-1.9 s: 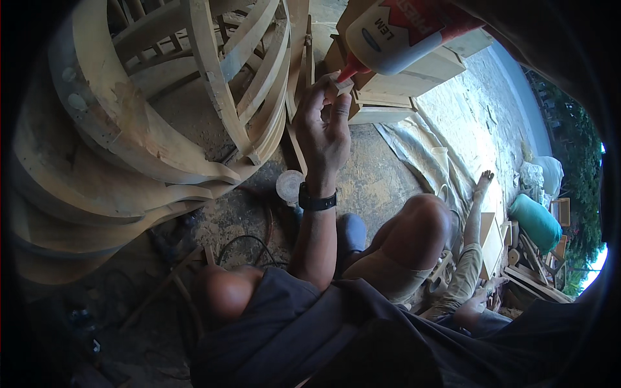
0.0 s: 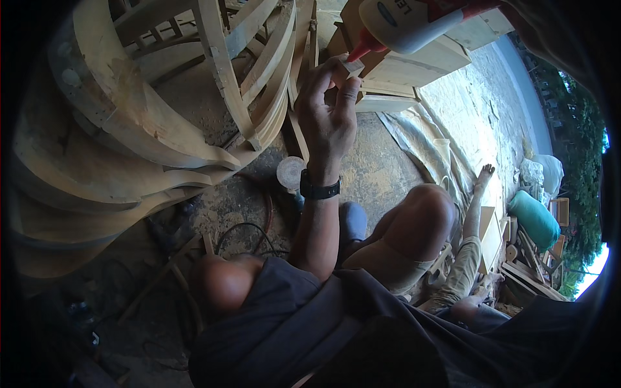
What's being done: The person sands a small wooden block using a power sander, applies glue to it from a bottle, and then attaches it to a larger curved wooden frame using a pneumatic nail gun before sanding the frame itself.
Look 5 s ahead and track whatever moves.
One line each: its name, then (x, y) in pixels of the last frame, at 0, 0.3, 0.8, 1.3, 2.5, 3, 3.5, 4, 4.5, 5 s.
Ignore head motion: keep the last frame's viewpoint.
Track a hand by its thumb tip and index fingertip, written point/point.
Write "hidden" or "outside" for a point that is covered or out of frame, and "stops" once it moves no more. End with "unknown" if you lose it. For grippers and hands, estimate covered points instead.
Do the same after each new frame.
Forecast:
small wooden block: (350, 67) (348, 66) (345, 66) (342, 64) (340, 73) (332, 78) (308, 92) (294, 81) (303, 90) (314, 103)
white glue bottle with red nozzle: hidden hidden hidden (411, 16) (453, 83) (441, 97) (398, 125) (381, 121) (371, 146) (369, 147)
left hand: (358, 77)/(348, 68) (357, 78)/(346, 66) (353, 77)/(344, 66) (350, 75)/(338, 62) (327, 74)/(337, 68) (318, 75)/(330, 70) (310, 96)/(302, 84) (303, 85)/(289, 79) (311, 95)/(296, 84) (306, 97)/(312, 102)

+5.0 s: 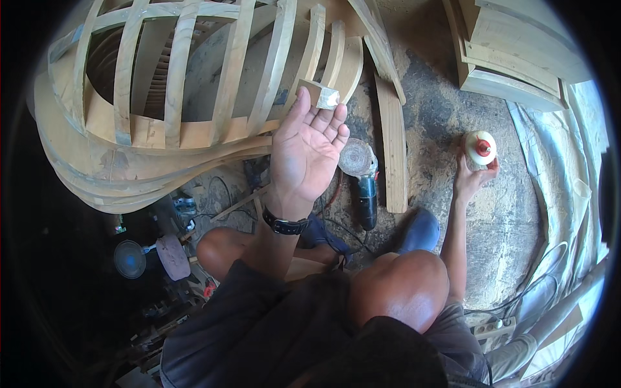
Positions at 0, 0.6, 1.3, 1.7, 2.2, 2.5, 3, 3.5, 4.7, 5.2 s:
small wooden block: (318, 95) (298, 119) (282, 118) (273, 47) (269, 33) (270, 34) (267, 26) (265, 24) (259, 31) (256, 37)
left hand: (293, 93)/(319, 92) (270, 119)/(298, 113) (257, 121)/(280, 109) (288, 53)/(273, 49) (285, 32)/(261, 37) (281, 32)/(262, 37) (277, 24)/(272, 27) (273, 22)/(274, 32) (268, 28)/(270, 42) (259, 34)/(265, 42)
right hand: (461, 150)/(493, 159) (324, 53)/(285, 19) (318, 35)/outside (315, 14)/outside (287, 10)/(289, 13) (270, 21)/(274, 24) (273, 21)/(270, 18) (277, 16)/(273, 17) (281, 28)/(269, 28) (276, 30)/(262, 31)

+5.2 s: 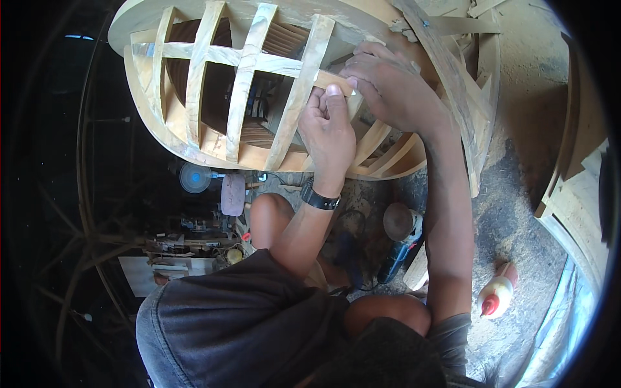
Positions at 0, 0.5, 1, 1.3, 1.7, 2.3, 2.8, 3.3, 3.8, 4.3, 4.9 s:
left hand: (335, 84)/(346, 88) (333, 81)/(342, 89) (331, 80)/(342, 92) (335, 78)/(346, 89) (337, 82)/(350, 83) (339, 85)/(361, 81) (330, 89)/(361, 82) (340, 87)/(366, 82) (346, 142)/(340, 101) (272, 149)/(303, 121) (258, 154)/(286, 130)
right hand: (358, 79)/(348, 73) (359, 81)/(355, 81) (356, 81)/(350, 76) (361, 79)/(354, 79) (365, 67)/(358, 55) (351, 129)/(381, 80) (377, 129)/(380, 77) (383, 127)/(370, 85) (373, 95)/(354, 50) (362, 110)/(339, 61) (364, 104)/(339, 67)

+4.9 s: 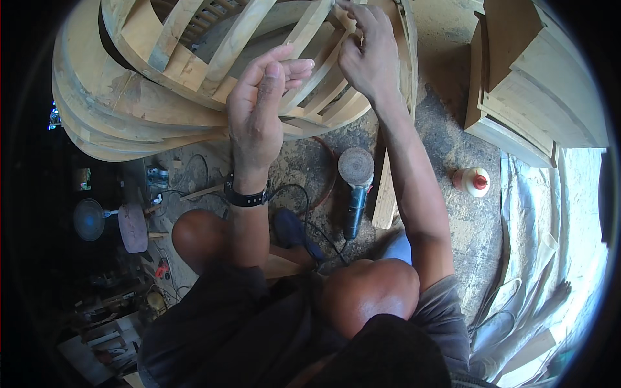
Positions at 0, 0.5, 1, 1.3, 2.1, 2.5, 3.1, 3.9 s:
pneumatic nail gun with red hose: hidden hidden (247, 156) (247, 156) (247, 156) (259, 151) (227, 182) (222, 167)
left hand: (271, 63)/(291, 48) (299, 91)/(299, 63) (192, 175)/(196, 131) (125, 203)/(131, 165) (247, 166)/(240, 164) (255, 153)/(249, 158) (220, 191)/(221, 191) (207, 197)/(185, 181)
right hand: (352, 39)/(340, 6) (398, 86)/(393, 67) (391, 161)/(411, 138) (388, 169)/(404, 146) (378, 234)/(380, 212) (303, 217)/(307, 190) (237, 188)/(229, 171) (255, 233)/(228, 191)

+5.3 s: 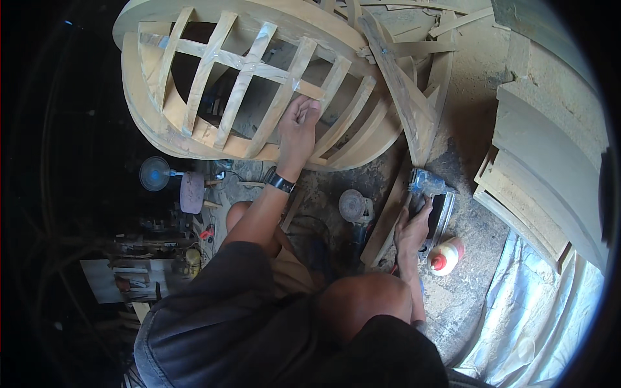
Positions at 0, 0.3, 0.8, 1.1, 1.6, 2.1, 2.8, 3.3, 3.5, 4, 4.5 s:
left hand: (315, 103)/(312, 98) (318, 99)/(318, 99) (322, 97)/(321, 106) (323, 98)/(322, 107) (325, 97)/(322, 112) (324, 97)/(322, 111) (319, 94)/(321, 101) (314, 93)/(319, 101) (312, 94)/(317, 97) (305, 91)/(316, 94) (308, 88)/(319, 91)
right hand: (408, 208)/(428, 195) (408, 208)/(429, 196) (408, 207)/(432, 195) (409, 207)/(435, 194) (411, 206)/(437, 193) (411, 207)/(437, 194) (412, 207)/(439, 193) (412, 206)/(439, 192) (411, 206)/(439, 193) (412, 206)/(440, 193) (415, 207)/(443, 196)

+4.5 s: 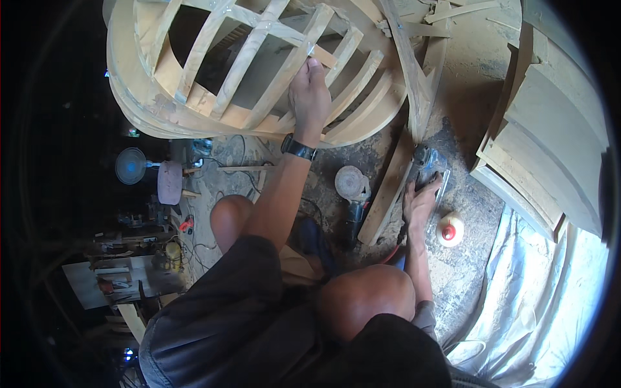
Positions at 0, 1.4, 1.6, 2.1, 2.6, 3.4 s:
pneumatic nail gun with red hose: (425, 175) (368, 99) (364, 101) (370, 101) (364, 104) (362, 101)
left hand: (315, 59)/(323, 64) (306, 62)/(328, 42) (331, 63)/(332, 45) (318, 71)/(326, 56) (299, 61)/(323, 42) (312, 56)/(325, 42)
right hand: (413, 183)/(439, 173) (349, 81)/(363, 101) (344, 81)/(358, 107) (348, 79)/(361, 101) (342, 78)/(355, 104) (338, 76)/(351, 98)

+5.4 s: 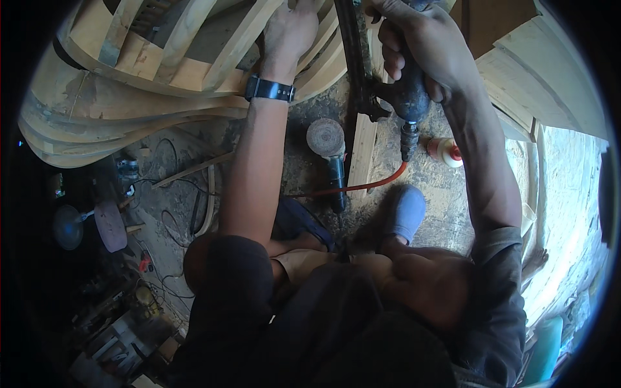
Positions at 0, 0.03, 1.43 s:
pneumatic nail gun with red hose: (393, 47) (391, 46) (398, 12)
left hand: outside outside (295, 6)/outside
right hand: outside/(375, 20) outside/(374, 22) outside/(387, 6)

